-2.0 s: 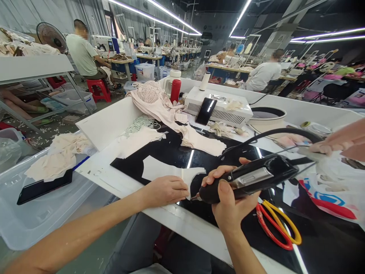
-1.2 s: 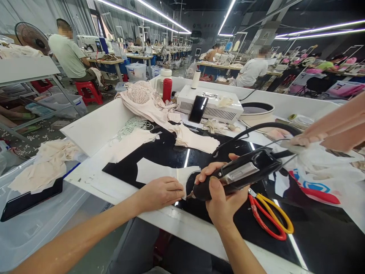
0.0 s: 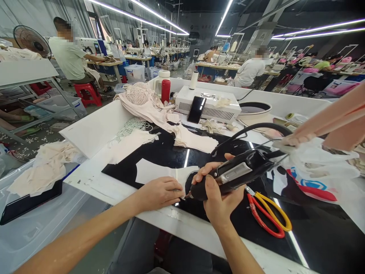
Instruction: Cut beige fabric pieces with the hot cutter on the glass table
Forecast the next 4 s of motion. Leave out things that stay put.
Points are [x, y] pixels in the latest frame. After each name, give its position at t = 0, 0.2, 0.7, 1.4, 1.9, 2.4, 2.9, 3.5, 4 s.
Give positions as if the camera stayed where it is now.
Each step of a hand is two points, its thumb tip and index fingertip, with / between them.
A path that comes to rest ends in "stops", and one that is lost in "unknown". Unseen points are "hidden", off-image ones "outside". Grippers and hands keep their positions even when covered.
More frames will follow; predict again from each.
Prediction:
black handheld hot cutter: [234, 174] [234, 174] [252, 184] [255, 161] [251, 159] [251, 159] [262, 161] [262, 163] [268, 170]
beige fabric piece: [163, 173] [163, 172] [165, 183] [159, 182] stops
left hand: [182, 200]/[185, 196] [180, 202]/[185, 195] [178, 215]/[182, 209] [206, 193]/[201, 196] [204, 188]/[200, 194] [203, 187]/[202, 191] [204, 189]/[201, 193] [206, 190]/[204, 194] [204, 192]/[203, 195]
right hand: [205, 173]/[227, 158] [205, 173]/[227, 157] [218, 180]/[242, 161] [228, 160]/[244, 157] [225, 160]/[241, 157] [225, 160]/[240, 158] [233, 161]/[252, 159] [232, 162]/[255, 152] [235, 168]/[254, 166]

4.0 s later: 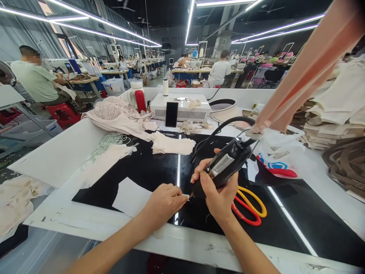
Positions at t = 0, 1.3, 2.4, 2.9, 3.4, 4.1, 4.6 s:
black handheld hot cutter: [224, 166] [223, 166] [222, 165] [221, 167] [222, 170] [231, 182] [231, 186]
beige fabric piece: [137, 198] [138, 198] [138, 198] [138, 198] [135, 198] [148, 192] [151, 191]
left hand: [185, 198]/[186, 201] [172, 200]/[180, 204] [172, 200]/[180, 203] [172, 200]/[179, 203] [162, 203]/[173, 201] [162, 205]/[172, 201] [190, 241]/[183, 203]
right hand: [198, 170]/[213, 164] [198, 167]/[215, 150] [197, 167]/[214, 150] [195, 170]/[212, 152] [196, 172]/[214, 155] [199, 182]/[219, 164] [199, 187]/[220, 167]

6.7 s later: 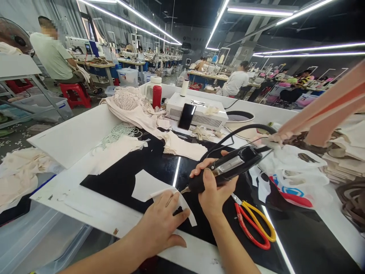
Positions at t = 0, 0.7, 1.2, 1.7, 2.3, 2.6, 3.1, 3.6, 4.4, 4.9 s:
black handheld hot cutter: [227, 167] [227, 170] [225, 164] [269, 202] [259, 201] [255, 200] [257, 202] [260, 203] [256, 203] [245, 188]
beige fabric piece: [158, 188] [157, 188] [173, 197] [173, 194] [169, 196] [168, 195] [171, 190] [170, 191] stops
left hand: [185, 248]/[188, 210] [182, 249]/[188, 210] [157, 204]/[175, 202] [165, 213]/[173, 208] [175, 218]/[181, 221] [184, 222]/[189, 222] [179, 220]/[184, 214] [178, 218]/[186, 213] [177, 219]/[182, 215] [175, 219]/[183, 215]
right hand: [203, 165]/[222, 154] [203, 169]/[222, 158] [204, 164]/[221, 155] [233, 197]/[252, 179] [226, 198]/[245, 179] [222, 197]/[242, 180] [223, 200]/[244, 180] [223, 199]/[244, 180] [220, 200]/[240, 181] [214, 186]/[233, 170]

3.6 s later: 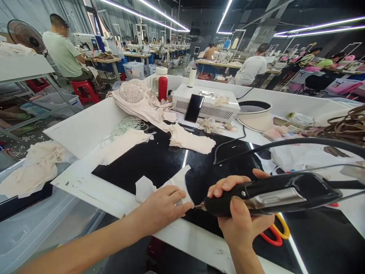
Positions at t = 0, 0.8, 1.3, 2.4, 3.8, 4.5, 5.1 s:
black handheld hot cutter: [273, 196] [257, 195] [243, 179] [233, 178] [240, 167] [232, 163] [234, 162]
beige fabric piece: [176, 183] [174, 183] [173, 182] [175, 189] [175, 195] [176, 206] [170, 205]
left hand: [184, 208]/[191, 204] [182, 209]/[187, 206] [180, 209]/[189, 205] [185, 225]/[184, 206] [170, 208]/[182, 201] [174, 199]/[178, 193] [162, 186]/[176, 190]
right hand: [230, 191]/[255, 172] [226, 191]/[250, 173] [221, 177]/[242, 161] [213, 179]/[236, 163] [204, 170]/[224, 157] [199, 166]/[219, 156] [198, 168]/[219, 156]

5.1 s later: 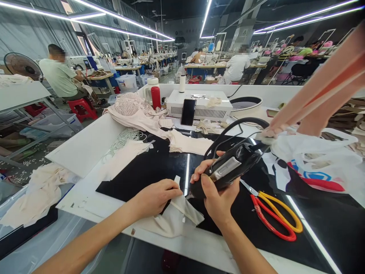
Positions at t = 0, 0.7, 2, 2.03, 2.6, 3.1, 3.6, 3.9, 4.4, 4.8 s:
black handheld hot cutter: [226, 167] [212, 165] [216, 150] [220, 150] [284, 162] [294, 147] stops
beige fabric piece: [178, 213] [179, 213] [177, 212] [176, 212] [181, 214] [174, 209] [169, 175] [183, 141] [185, 143] [189, 145]
left hand: [168, 195]/[182, 196] [163, 197]/[180, 198] [169, 194]/[181, 193] [171, 193]/[181, 192] [189, 199]/[188, 204] [182, 205]/[185, 197] [161, 154]/[156, 155] [169, 128]/[169, 130] [159, 141]/[160, 141] [132, 150]/[129, 147]
right hand: [199, 172]/[217, 158] [199, 166]/[218, 152] [199, 160]/[216, 154] [201, 160]/[218, 154] [235, 180]/[242, 168] [180, 216]/[181, 196] [174, 169]/[175, 173] [199, 132]/[194, 133] [198, 149]/[192, 147] [187, 166]/[183, 163]

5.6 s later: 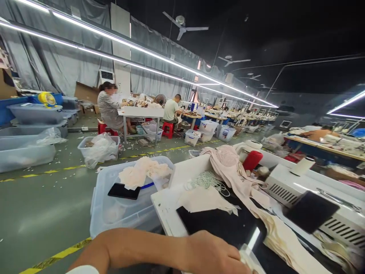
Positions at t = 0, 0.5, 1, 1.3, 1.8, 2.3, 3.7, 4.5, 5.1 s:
beige fabric piece: [250, 260] outside outside outside outside outside outside outside outside
left hand: outside outside/[234, 273] outside outside outside outside outside outside outside

